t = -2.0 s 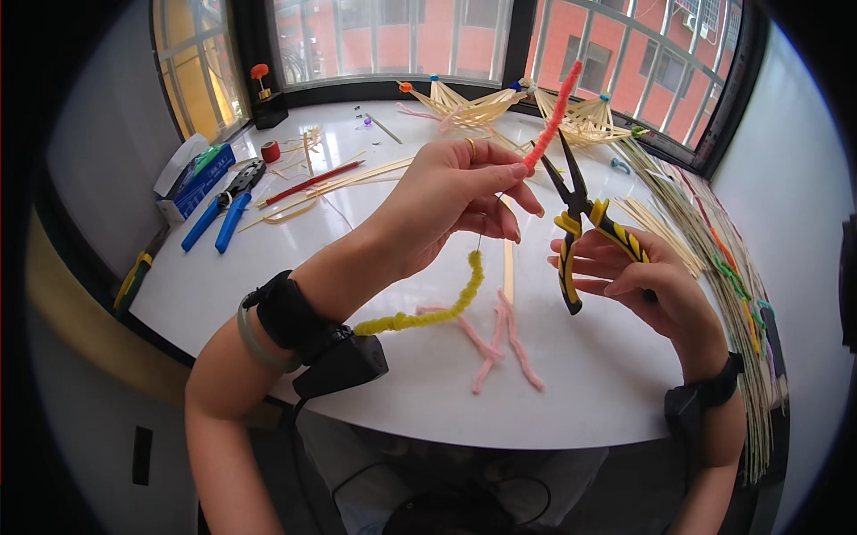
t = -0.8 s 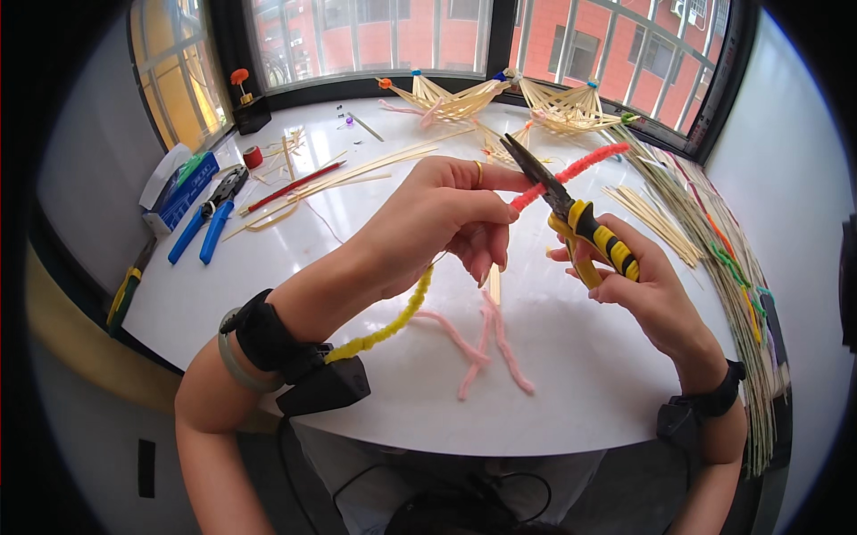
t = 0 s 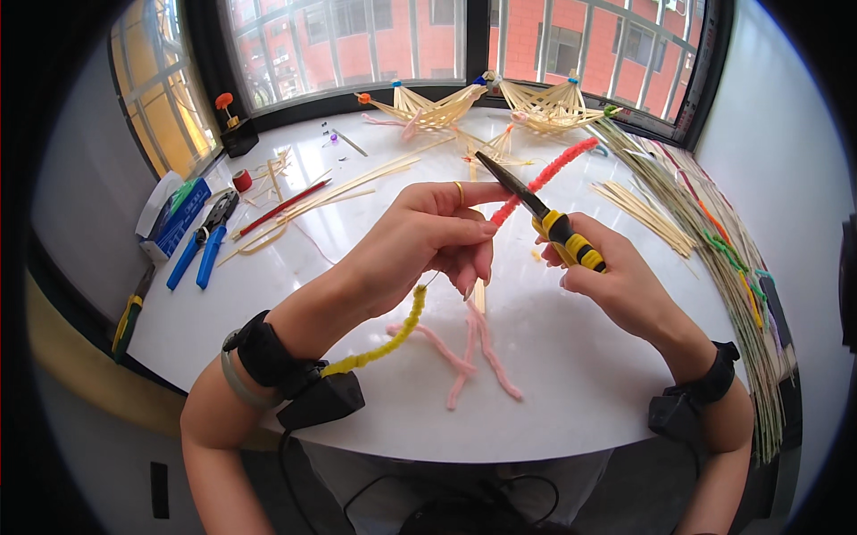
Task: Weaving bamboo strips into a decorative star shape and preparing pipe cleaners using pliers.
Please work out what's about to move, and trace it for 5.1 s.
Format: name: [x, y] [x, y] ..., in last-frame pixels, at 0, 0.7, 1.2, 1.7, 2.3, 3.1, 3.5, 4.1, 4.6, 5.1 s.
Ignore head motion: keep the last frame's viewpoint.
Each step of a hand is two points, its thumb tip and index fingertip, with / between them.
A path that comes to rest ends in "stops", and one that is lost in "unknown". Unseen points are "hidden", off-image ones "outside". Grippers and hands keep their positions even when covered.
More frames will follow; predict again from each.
yellow and black needle-nose pliers: [549, 222] [544, 216] [552, 218] [556, 248] [593, 206] [568, 181] [613, 155] [595, 162] [619, 162] [611, 167]
red pipe cleaner: [542, 179] [534, 176] [520, 192] [493, 203] [492, 228] [498, 198] [574, 208] [565, 200] [597, 182] [590, 187]
yellow pipe cleaner with exposed wire: [391, 344] [402, 350] [388, 323] [429, 346] [422, 340] [412, 331] [433, 304] [400, 265] [396, 250] [417, 253]
left hand: [491, 227]/[509, 200] [495, 226]/[508, 200] [485, 216]/[512, 188] [505, 215]/[523, 186] [465, 285]/[481, 270] [482, 242]/[520, 174] [507, 246]/[520, 221] [486, 175]/[498, 192] [458, 158]/[469, 169] [464, 157]/[468, 163]
right hand: [565, 271]/[553, 244] [552, 249]/[561, 244] [571, 262]/[553, 273] [597, 298]/[515, 299] [590, 244]/[588, 223] [568, 198]/[561, 189] [586, 180]/[586, 170] [573, 204]/[574, 176] [610, 184]/[606, 167] [605, 188]/[599, 171]

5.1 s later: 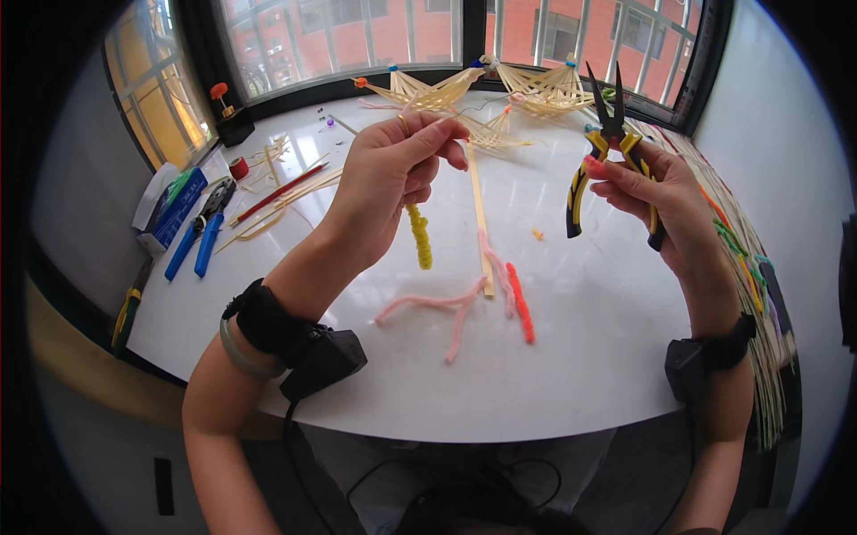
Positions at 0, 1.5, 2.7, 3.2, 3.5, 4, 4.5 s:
yellow and black needle-nose pliers: [613, 144] [576, 166] [586, 165] [585, 166] [607, 176] [617, 187] [596, 222]
red pipe cleaner: [592, 165] [529, 191] [499, 164] [506, 166] [542, 189] [545, 208] [545, 208]
short red pipe cleaner piece: [520, 302] [520, 302] [520, 302] [520, 302] [520, 302] [520, 302] [512, 220]
yellow pipe cleaner with exposed wire: [419, 230] [432, 255] [440, 278] [442, 271] [404, 237] [400, 206] hidden
left hand: [465, 133]/[469, 140] [496, 181]/[490, 190] [497, 159]/[511, 145] [488, 149]/[497, 150] [431, 132]/[435, 146] [506, 276]/[534, 261] [500, 229]/[503, 217]
right hand: [608, 165]/[601, 150] [567, 199]/[564, 176] [577, 191]/[574, 169] [584, 189]/[581, 165] [597, 197]/[599, 174] [627, 203]/[629, 185] [603, 240]/[618, 234]

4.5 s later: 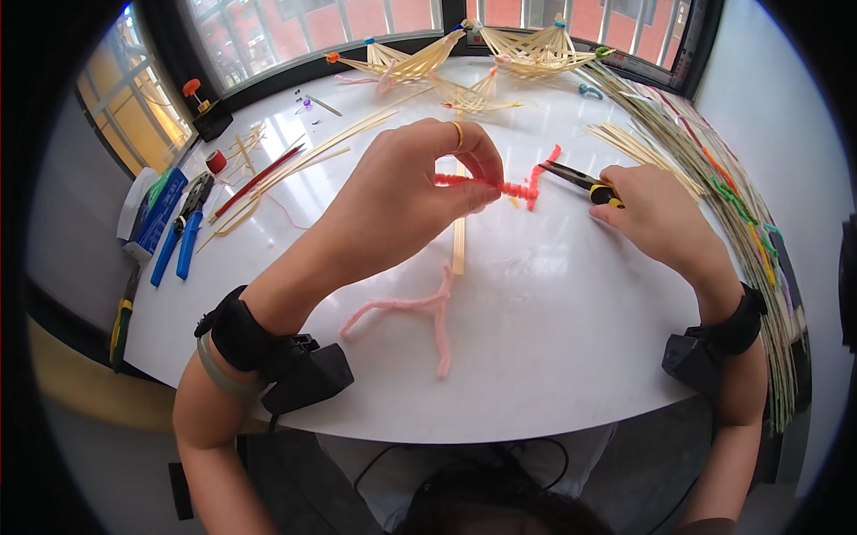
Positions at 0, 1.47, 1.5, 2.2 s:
short red pipe cleaner piece: [498, 187] [547, 211] [542, 200] [543, 214]
left hand: [486, 199]/[490, 185] [473, 193]/[475, 193] [469, 189]/[470, 189] [517, 223]/[522, 228]
right hand: [605, 207]/[620, 200] [601, 221]/[602, 240] [606, 223]/[605, 240] [564, 218]/[568, 216]

